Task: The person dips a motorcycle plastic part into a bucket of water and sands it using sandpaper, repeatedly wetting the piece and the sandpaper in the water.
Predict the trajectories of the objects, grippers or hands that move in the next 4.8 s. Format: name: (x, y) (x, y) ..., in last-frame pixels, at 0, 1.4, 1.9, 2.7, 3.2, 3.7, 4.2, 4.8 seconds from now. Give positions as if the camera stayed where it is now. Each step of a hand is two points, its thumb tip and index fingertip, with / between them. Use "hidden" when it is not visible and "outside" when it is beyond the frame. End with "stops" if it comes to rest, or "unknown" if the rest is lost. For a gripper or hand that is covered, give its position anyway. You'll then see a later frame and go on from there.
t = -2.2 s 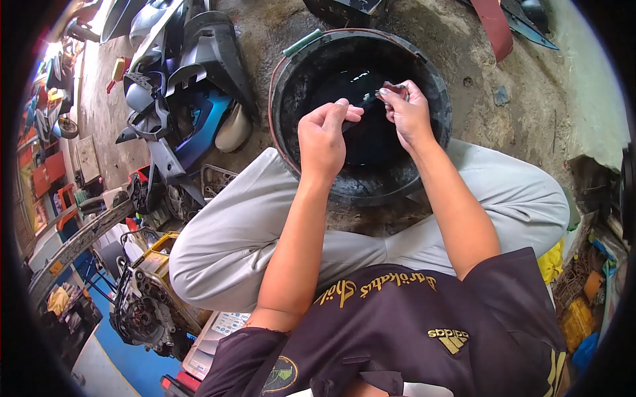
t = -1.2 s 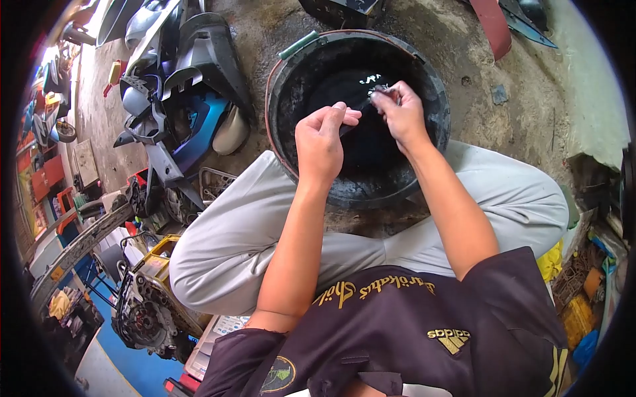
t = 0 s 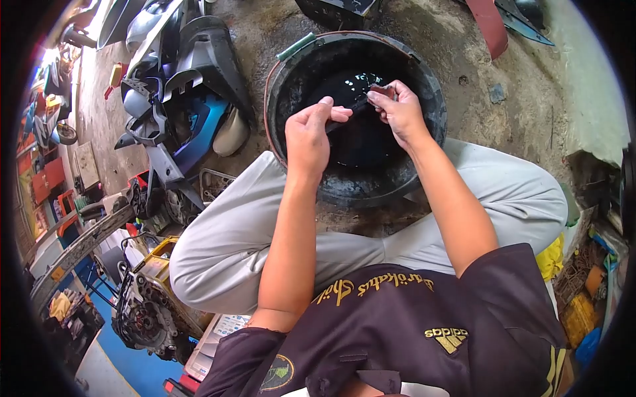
thin black plastic motorcycle part: (357, 107) (343, 115) (341, 115) (343, 119) stops
small piece of reddish sandpaper: (381, 91) (374, 96) (372, 99) (379, 96) (372, 100) (361, 106) stops
left hand: (327, 99)/(344, 115) (304, 102)/(326, 117) (304, 102)/(325, 117) (303, 108)/(326, 125) (307, 109)/(328, 124) (307, 110)/(329, 126) (311, 112)/(328, 126) (308, 109)/(325, 122)
right hand: (368, 92)/(379, 94) (363, 97)/(374, 97) (359, 104)/(371, 96) (371, 101)/(379, 96) (364, 106)/(373, 102) (354, 109)/(364, 108) (354, 111)/(362, 107) (360, 106)/(370, 108)

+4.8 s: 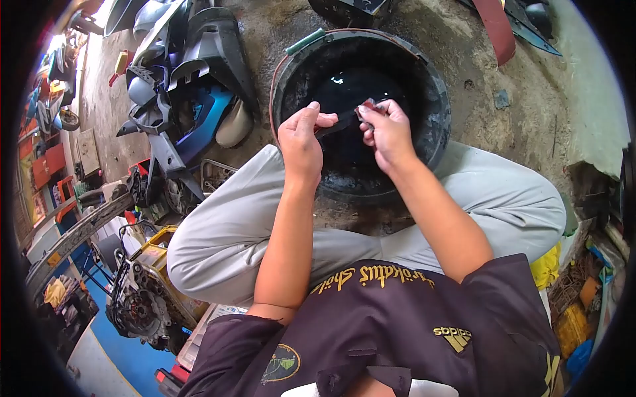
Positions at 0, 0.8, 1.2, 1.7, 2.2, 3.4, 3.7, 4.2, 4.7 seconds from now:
small piece of reddish sandpaper: (367, 106) (383, 97) (378, 96) (374, 99) (382, 97) (367, 108) (373, 104) stops
right hand: (365, 104)/(375, 106) (376, 96)/(386, 95) (370, 100)/(381, 99) (367, 101)/(378, 100) (375, 98)/(384, 99) (357, 108)/(366, 107) (363, 106)/(372, 105) (364, 104)/(371, 103) (359, 107)/(365, 107)

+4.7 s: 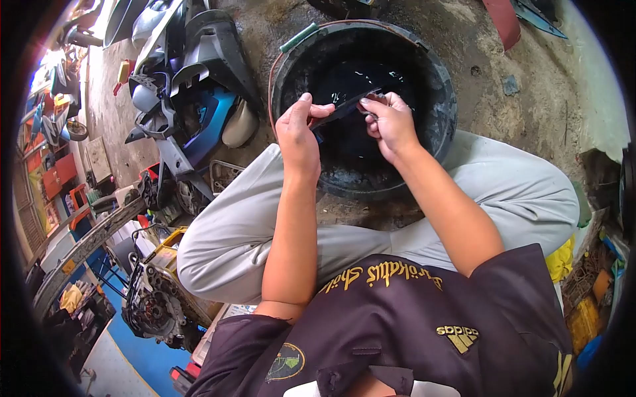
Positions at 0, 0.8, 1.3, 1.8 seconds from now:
thin black plastic motorcycle part: (345, 108) (343, 107) (330, 109) (330, 110)
small piece of reddish sandpaper: (374, 100) (369, 127) (369, 100) (346, 111)
left hand: (302, 96)/(325, 108) (300, 98)/(323, 111) (280, 100)/(306, 114) (282, 100)/(299, 114)
right hand: (359, 100)/(366, 100) (363, 124)/(368, 123) (369, 101)/(371, 96) (355, 120)/(348, 107)

